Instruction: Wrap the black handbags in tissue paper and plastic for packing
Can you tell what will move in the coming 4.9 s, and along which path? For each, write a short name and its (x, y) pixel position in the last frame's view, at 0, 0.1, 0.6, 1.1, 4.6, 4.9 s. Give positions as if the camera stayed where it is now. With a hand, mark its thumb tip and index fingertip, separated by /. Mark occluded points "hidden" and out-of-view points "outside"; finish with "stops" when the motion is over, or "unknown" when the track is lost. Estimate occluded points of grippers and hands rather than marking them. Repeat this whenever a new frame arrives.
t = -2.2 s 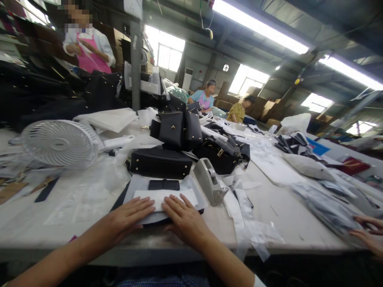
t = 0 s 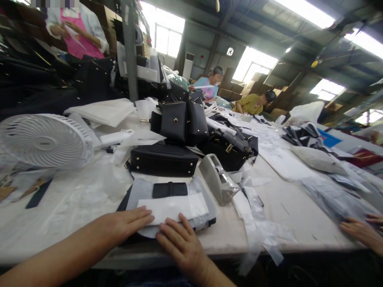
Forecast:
black handbag wrapped in white tissue: (171, 207) (170, 208) (169, 206) (169, 206) (162, 206) (162, 202)
translucent plastic strip: hidden hidden hidden hidden (182, 268) (164, 260)
left hand: (123, 221)/(153, 219) (125, 220)/(154, 220) (129, 220)/(151, 220) (123, 239)/(145, 227) (129, 230)/(151, 220) (136, 231)/(148, 215)
right hand: (167, 246)/(158, 240) (163, 257)/(153, 253) (137, 259)/(131, 244) (147, 247)/(143, 236) (186, 253)/(186, 235) (170, 255)/(180, 242)

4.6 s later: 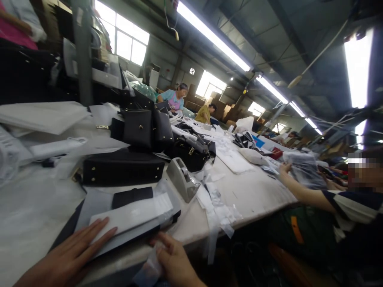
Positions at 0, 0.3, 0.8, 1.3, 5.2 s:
black handbag wrapped in white tissue: (127, 215) (126, 211) (126, 204) (133, 202) (126, 227)
translucent plastic strip: (150, 267) (129, 267) (120, 282) (82, 285) (75, 208)
left hand: (81, 255)/(113, 233) (91, 253)/(109, 227) (89, 233)/(103, 206) (95, 224)/(109, 200) (85, 274)/(116, 249)
right hand: (153, 249)/(154, 236) (136, 259)/(147, 244) (107, 283)/(109, 254) outside/(91, 265) (83, 207)/(78, 212)

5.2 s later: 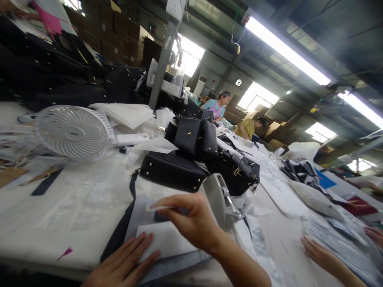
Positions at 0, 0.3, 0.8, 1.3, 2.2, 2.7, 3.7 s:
black handbag wrapped in white tissue: (168, 235) (172, 230) (174, 235) (175, 234) (174, 234) (178, 235) (166, 235)
translucent plastic strip: (148, 209) (150, 242) (152, 258) outside outside outside (147, 213)
left hand: (131, 268)/(157, 256) (137, 275)/(153, 256) (130, 271)/(146, 253) (135, 273)/(152, 250) (136, 273)/(152, 251) (134, 269)/(152, 253) (129, 266)/(153, 251)
right hand: (155, 212)/(149, 214) (154, 272)/(142, 278) (160, 286)/outside outside outside outside (152, 224)/(149, 226)

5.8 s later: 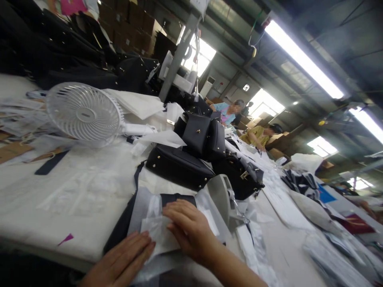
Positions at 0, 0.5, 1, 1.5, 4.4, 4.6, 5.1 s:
black handbag wrapped in white tissue: (172, 226) (179, 229) (180, 229) (178, 230) hidden (176, 224) (177, 225)
translucent plastic strip: (154, 219) (148, 286) outside outside (153, 206) stops
left hand: (131, 269)/(154, 251) (128, 261)/(154, 250) (131, 261)/(155, 252) (137, 264)/(154, 251) unknown
right hand: (168, 228)/(160, 217) outside outside outside (160, 194)/(160, 181) (167, 201)/(162, 196) (155, 207)/(158, 193)

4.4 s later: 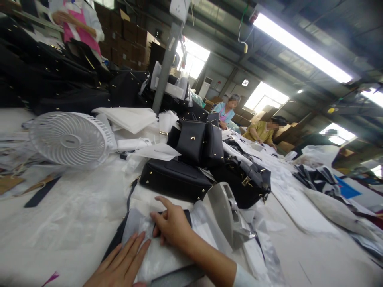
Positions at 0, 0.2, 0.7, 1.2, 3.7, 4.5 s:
translucent plastic strip: (145, 229) (146, 230) (146, 228) (145, 242) hidden (143, 247)
right hand: (152, 215)/(153, 199) (158, 224)/(153, 218) (147, 231)/(151, 214) (156, 221)/(154, 223) outside outside

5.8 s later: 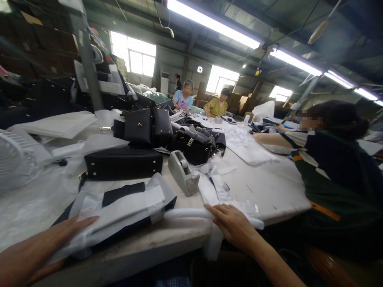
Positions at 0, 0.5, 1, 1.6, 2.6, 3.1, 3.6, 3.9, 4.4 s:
long white plastic roll: (212, 217) (213, 218) (217, 225) (200, 207) (178, 208) (166, 214) (153, 221) (158, 218) (152, 220)
right hand: (216, 217)/(204, 206) (192, 217)/(185, 207) (192, 216)/(183, 207) (188, 208)/(182, 203) (185, 208)/(181, 203) unknown

